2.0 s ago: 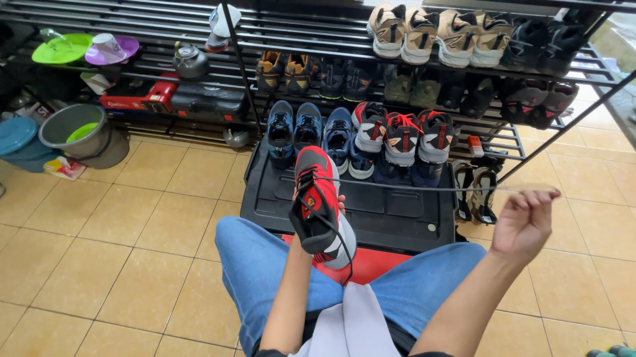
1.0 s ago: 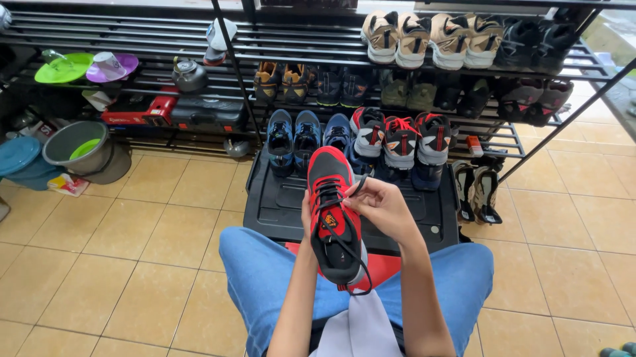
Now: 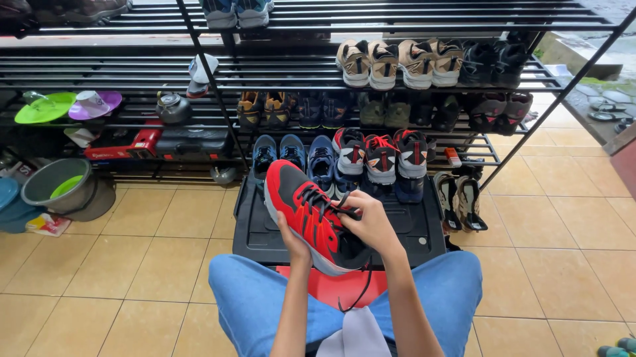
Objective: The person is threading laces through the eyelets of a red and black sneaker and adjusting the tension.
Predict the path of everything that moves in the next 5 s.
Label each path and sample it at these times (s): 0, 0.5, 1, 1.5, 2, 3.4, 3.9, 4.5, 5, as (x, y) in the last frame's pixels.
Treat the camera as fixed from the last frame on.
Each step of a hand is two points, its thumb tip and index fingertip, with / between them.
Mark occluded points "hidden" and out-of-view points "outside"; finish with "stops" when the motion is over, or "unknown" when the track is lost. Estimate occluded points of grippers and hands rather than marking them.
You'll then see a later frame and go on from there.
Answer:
red and black sneaker: (312, 215) (303, 211) (281, 217) (243, 224) (312, 210) (326, 212) (316, 215) (310, 214) (302, 218)
black shoelace: (318, 200) (313, 194) (286, 200) (250, 207) (321, 196) (338, 201) (324, 199) (315, 196) (302, 201)
left hand: (275, 206)/(291, 197) (275, 204)/(284, 195) (248, 214)/(260, 206) (218, 234)/(221, 217) (299, 220)/(293, 205) (309, 223)/(301, 205) (290, 216)/(300, 202) (280, 211)/(298, 199) (264, 210)/(281, 202)
right hand: (339, 218)/(337, 211) (334, 200)/(331, 200) (366, 192)/(368, 193) (382, 214)/(382, 209) (329, 199)/(326, 204) (355, 212)/(347, 209) (354, 218)/(356, 213) (337, 223)/(333, 216) (358, 213)/(362, 225)

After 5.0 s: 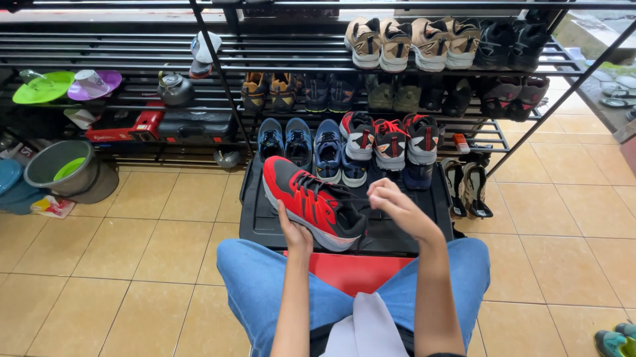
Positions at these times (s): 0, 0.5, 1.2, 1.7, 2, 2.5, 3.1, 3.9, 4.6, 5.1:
red and black sneaker: (312, 203) (299, 210) (303, 204) (315, 200) (317, 201) (314, 200) (319, 204) (306, 206) (322, 207) (313, 206)
black shoelace: (314, 185) (304, 189) (306, 186) (319, 183) (323, 182) (321, 182) (321, 186) (310, 190) (326, 193) (315, 190)
left hand: (275, 195)/(290, 186) (264, 203)/(280, 195) (269, 202)/(281, 192) (280, 200)/(290, 190) (283, 196)/(291, 193) (285, 197)/(293, 190) (283, 200)/(297, 190) (267, 203)/(283, 193) (286, 201)/(303, 192) (275, 201)/(291, 192)
right hand: (371, 199)/(375, 211) (477, 182)/(471, 195) (432, 176)/(435, 176) (355, 193)/(354, 195) (358, 187)/(357, 188) (349, 190)/(349, 190) (345, 194)/(346, 184) (423, 177)/(429, 173) (357, 205)/(353, 201) (387, 190)/(379, 190)

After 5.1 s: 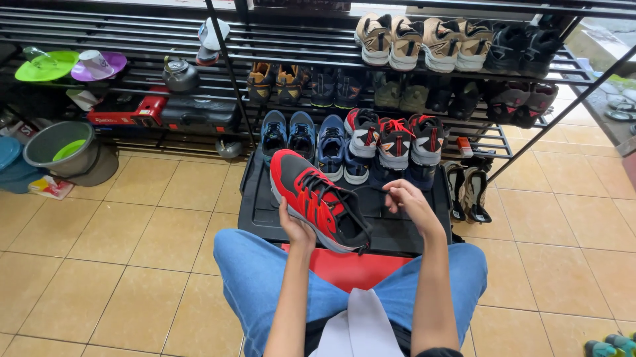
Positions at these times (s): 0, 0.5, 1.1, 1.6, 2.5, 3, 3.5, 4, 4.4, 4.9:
red and black sneaker: (317, 200) (328, 203) (332, 213) (323, 207) (332, 212) (322, 206) (324, 208) (326, 214) (325, 212) (313, 200)
black shoelace: (320, 184) (338, 192) (333, 186) (330, 187) (343, 197) (329, 185) (331, 188) (328, 186) (321, 183) (317, 180)
left hand: (279, 192)/(296, 185) (298, 192)/(311, 187) (300, 182)/(331, 189) (291, 179)/(314, 183) (313, 187)/(313, 191) (288, 180)/(304, 182) (293, 178)/(314, 182) (294, 183)/(323, 192) (292, 188)/(322, 189) (271, 183)/(298, 180)
right hand: (392, 188)/(384, 188) (362, 200)/(370, 212) (363, 193)/(366, 196) (365, 202)/(363, 207) (360, 226)/(356, 220) (354, 210)/(353, 206) (362, 206)/(366, 223) (362, 191)/(362, 191) (357, 203)/(357, 201) (357, 201)/(354, 205)

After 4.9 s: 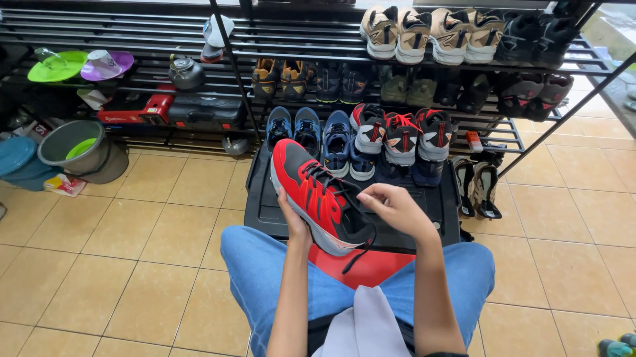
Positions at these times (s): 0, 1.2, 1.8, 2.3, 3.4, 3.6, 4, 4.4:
red and black sneaker: (318, 197) (304, 203) (298, 207) (321, 197) (311, 196) (309, 196) (309, 197) (324, 200)
black shoelace: (322, 178) (308, 180) (302, 184) (323, 177) (320, 179) (319, 179) (318, 179) (328, 181)
left hand: (275, 181)/(303, 178) (266, 188)/(286, 180) (266, 183)/(274, 191) (287, 181)/(293, 180) (280, 192)/(292, 182) (277, 188)/(279, 183) (276, 191)/(286, 183) (282, 184)/(307, 177)
right hand: (362, 198)/(359, 202) (441, 179)/(437, 189) (513, 185)/(517, 177) (372, 188)/(371, 179) (343, 194)/(342, 192) (343, 195)/(342, 198) (340, 204)/(338, 213) (382, 177)/(376, 185)

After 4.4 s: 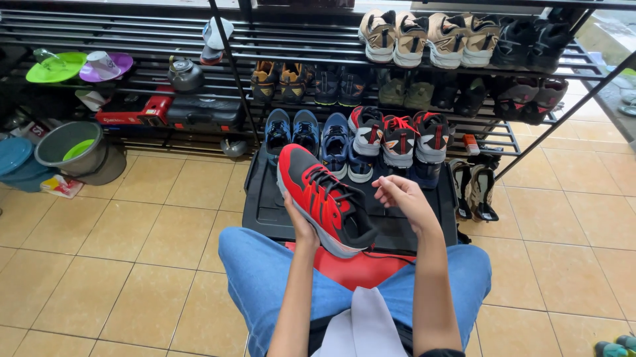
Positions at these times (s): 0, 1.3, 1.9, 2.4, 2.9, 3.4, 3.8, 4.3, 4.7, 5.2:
red and black sneaker: (322, 200) (277, 209) (310, 199) (314, 198) (316, 198) (313, 198) (317, 196) (322, 193) (322, 189) (315, 182)
black shoelace: (326, 181) (281, 185) (312, 179) (323, 178) (325, 180) (320, 180) (324, 176) (331, 171) (331, 168) (324, 162)
left hand: (281, 184)/(305, 178) (236, 205)/(259, 191) (272, 177)/(274, 191) (279, 176)/(279, 191) (285, 181)/(283, 186) (280, 184)/(281, 188) (294, 178)/(291, 181) (346, 197)/(288, 178) (338, 198)/(285, 178) (325, 196)/(275, 178)
right hand: (380, 178)/(374, 185) (509, 192)/(504, 193) (364, 185)/(361, 180) (347, 196)/(347, 189) (347, 203)/(347, 196) (349, 197)/(343, 195) (345, 200)/(349, 176) (349, 195)/(353, 176) (348, 209)/(347, 181) (342, 202)/(340, 197)

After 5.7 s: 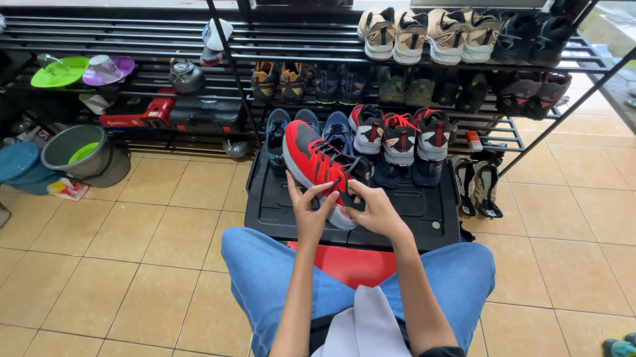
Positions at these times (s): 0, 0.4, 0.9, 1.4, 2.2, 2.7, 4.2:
red and black sneaker: (321, 172) (330, 170) (348, 146) (329, 155) (353, 146) (338, 169) (360, 227)
black shoelace: (331, 154) (334, 154) (355, 132) (337, 145) (358, 133) (346, 160) (356, 213)
left hand: (339, 193)/(331, 181) (310, 186)/(311, 190) (281, 190)/(276, 184) (339, 187)/(338, 182) (297, 191)/(297, 187) (342, 195)/(341, 197) (340, 215)/(344, 219)
right hand: (343, 214)/(341, 193) (351, 208)/(347, 187) (359, 191)/(365, 174) (348, 199)/(349, 183) (366, 192)/(368, 175) (352, 206)/(353, 188) (377, 218)/(373, 219)

